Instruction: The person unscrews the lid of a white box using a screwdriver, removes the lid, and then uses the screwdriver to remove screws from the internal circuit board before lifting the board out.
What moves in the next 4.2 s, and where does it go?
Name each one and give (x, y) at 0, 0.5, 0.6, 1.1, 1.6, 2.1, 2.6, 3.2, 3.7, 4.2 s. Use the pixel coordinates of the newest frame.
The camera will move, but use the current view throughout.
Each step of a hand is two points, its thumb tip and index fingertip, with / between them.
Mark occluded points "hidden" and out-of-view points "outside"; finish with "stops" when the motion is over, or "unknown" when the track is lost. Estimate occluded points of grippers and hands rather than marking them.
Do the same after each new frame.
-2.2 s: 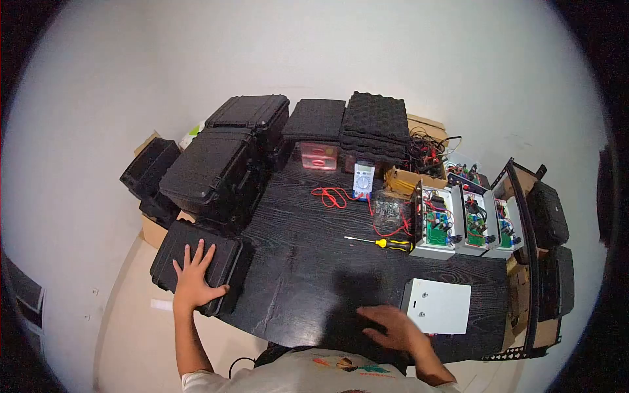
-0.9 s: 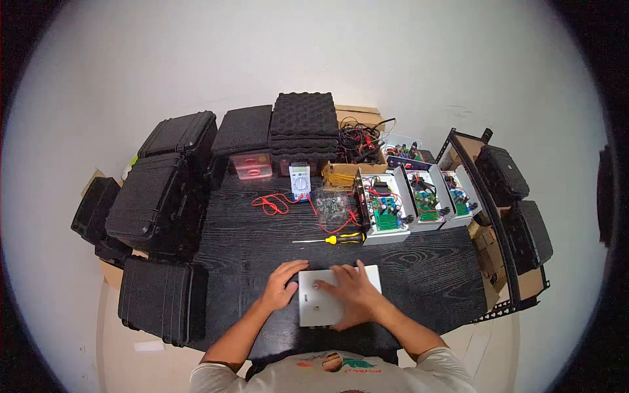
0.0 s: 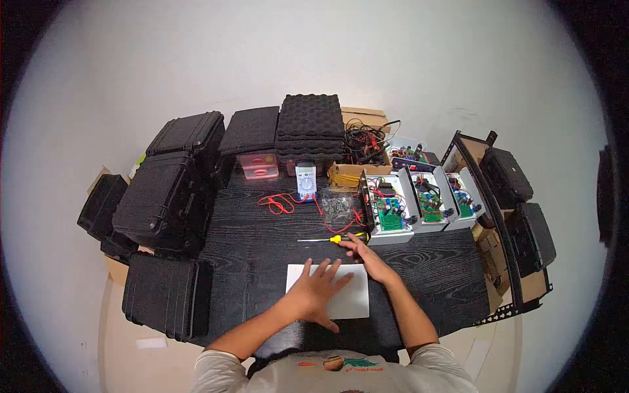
white metal box: (328, 292) (339, 274) (336, 258) (318, 247) (319, 251) (324, 246) (326, 245) (337, 244) stops
yellow and black screwdriver: (342, 239) (344, 237) (344, 238) (345, 245) (343, 256) (387, 266) (429, 219) (410, 215) (384, 224) (384, 226)
small black screw: hidden (327, 274) (327, 274) (327, 274) (327, 274) (327, 274) (327, 274) (327, 274) (327, 274) (347, 269)
left hand: (333, 319)/(348, 272) (327, 309)/(344, 244) (325, 299)/(325, 229) (317, 290)/(295, 222) (314, 300)/(302, 228) (321, 291)/(305, 223) (323, 287)/(309, 224) (344, 275)/(353, 255) stops
right hand: (360, 242)/(341, 243) (360, 247)/(347, 242) (350, 252)/(349, 237) (354, 252)/(352, 241) (342, 263)/(345, 252) (392, 274)/(399, 265) (449, 216)/(446, 186) (428, 210)/(417, 173) (395, 226)/(384, 183) (396, 231)/(385, 184)

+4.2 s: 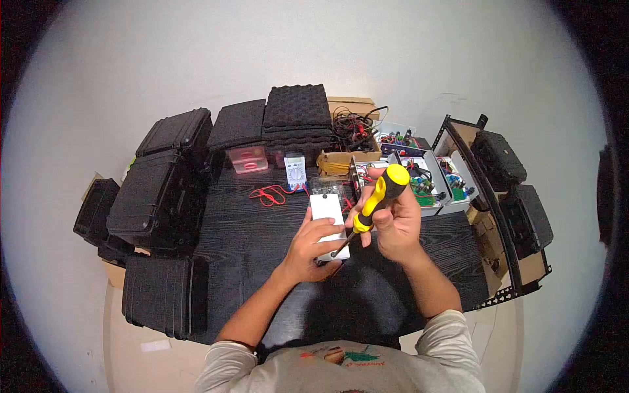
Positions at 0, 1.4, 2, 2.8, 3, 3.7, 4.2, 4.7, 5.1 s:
yellow and black screwdriver: (371, 209) (358, 215) (353, 208) (359, 209) (361, 207) (357, 206) (360, 200) stops
left hand: (336, 262)/(346, 244) (336, 262)/(342, 243) (335, 263)/(344, 244) (346, 263)/(346, 239) (347, 262)/(347, 240) (348, 260)/(345, 237) (348, 262)/(340, 257) (348, 262)/(345, 259) (349, 262)/(345, 260)
right hand: (381, 214)/(368, 167) (349, 236)/(347, 189) (362, 210)/(342, 192) (364, 219)/(342, 193) (370, 215)/(348, 188) (365, 214)/(345, 191) (365, 208)/(346, 194) (371, 206)/(349, 188) (372, 204)/(348, 193)

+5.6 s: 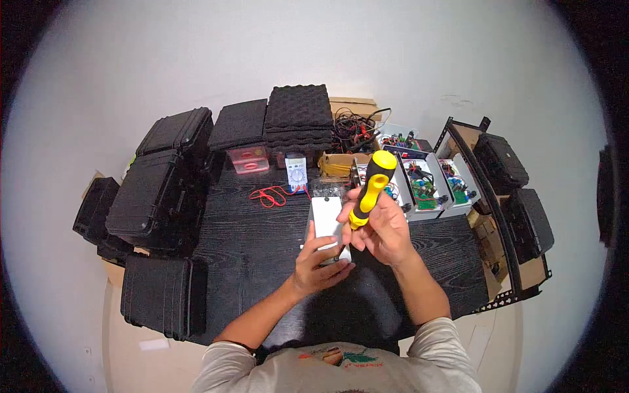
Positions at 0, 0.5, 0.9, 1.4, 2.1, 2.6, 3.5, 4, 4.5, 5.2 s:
yellow and black screwdriver: (365, 205) (369, 205) (370, 204) (380, 217) (399, 175) (382, 169) (355, 147) (352, 147) (341, 147) (331, 141)
left hand: (349, 266)/(345, 263) (348, 265)/(345, 262) (349, 266)/(345, 263) (349, 266)/(345, 264) (341, 268)/(345, 262) (332, 267)/(346, 262) (316, 190)/(314, 185) (326, 192)/(325, 187) (324, 209)/(322, 202) (321, 212)/(321, 203)
right hand: (378, 206)/(349, 194) (382, 209)/(357, 189) (381, 211)/(360, 193) (389, 225)/(359, 207) (405, 183)/(395, 157) (386, 174)/(378, 153) (355, 151)/(351, 134) (352, 152)/(348, 133) (336, 155)/(334, 141) (336, 142)/(323, 133)

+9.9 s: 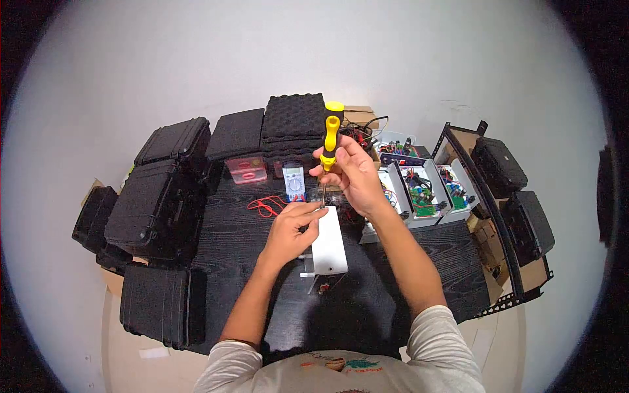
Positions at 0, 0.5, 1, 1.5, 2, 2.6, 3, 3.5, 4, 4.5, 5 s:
white metal box: (327, 245) (327, 245) (327, 244) (327, 244) (325, 245) (324, 245) (331, 253) (309, 263) (307, 265) (306, 254) (308, 240)
yellow and black screwdriver: (329, 148) (330, 148) (348, 143) (395, 192) (388, 254) (394, 255) (390, 255) (394, 260) stops
left hand: (316, 223)/(324, 210) (315, 222)/(324, 210) (317, 222)/(325, 210) (319, 222)/(326, 210) (316, 190)/(324, 189) (317, 288)/(303, 225) (322, 285)/(311, 219) (308, 290)/(315, 233) (313, 253)/(316, 214) (298, 259)/(308, 227) (315, 268)/(326, 246)
right hand: (332, 151)/(325, 140) (331, 154)/(321, 142) (353, 147)/(344, 129) (397, 200)/(398, 180) (384, 260)/(385, 247) (389, 257)/(392, 247) (382, 258)/(382, 251) (347, 286)/(348, 253) (306, 293)/(294, 250) (313, 281)/(305, 224) (315, 280)/(318, 208)

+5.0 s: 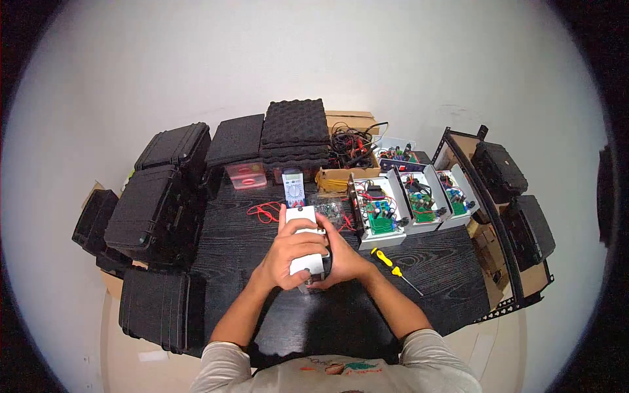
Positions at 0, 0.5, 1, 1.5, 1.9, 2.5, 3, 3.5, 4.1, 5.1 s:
yellow and black screwdriver: (392, 267) (392, 267) (391, 265) (377, 235) (369, 217) (349, 223) (339, 222) stops
left hand: (313, 276)/(324, 253) (319, 273)/(329, 252) (320, 274)/(335, 251) (321, 274)/(340, 251) (323, 275)/(340, 251) (323, 274)/(334, 255) (320, 273)/(330, 254) (322, 276)/(318, 273) stops
right hand: (314, 286)/(316, 215) (320, 288)/(326, 211) (393, 276)/(400, 265) (383, 245)/(375, 233) (375, 229)/(363, 201) (358, 230)/(337, 218) (348, 232)/(328, 217) (336, 241)/(332, 216) (338, 232)/(325, 209) (345, 226)/(324, 205)

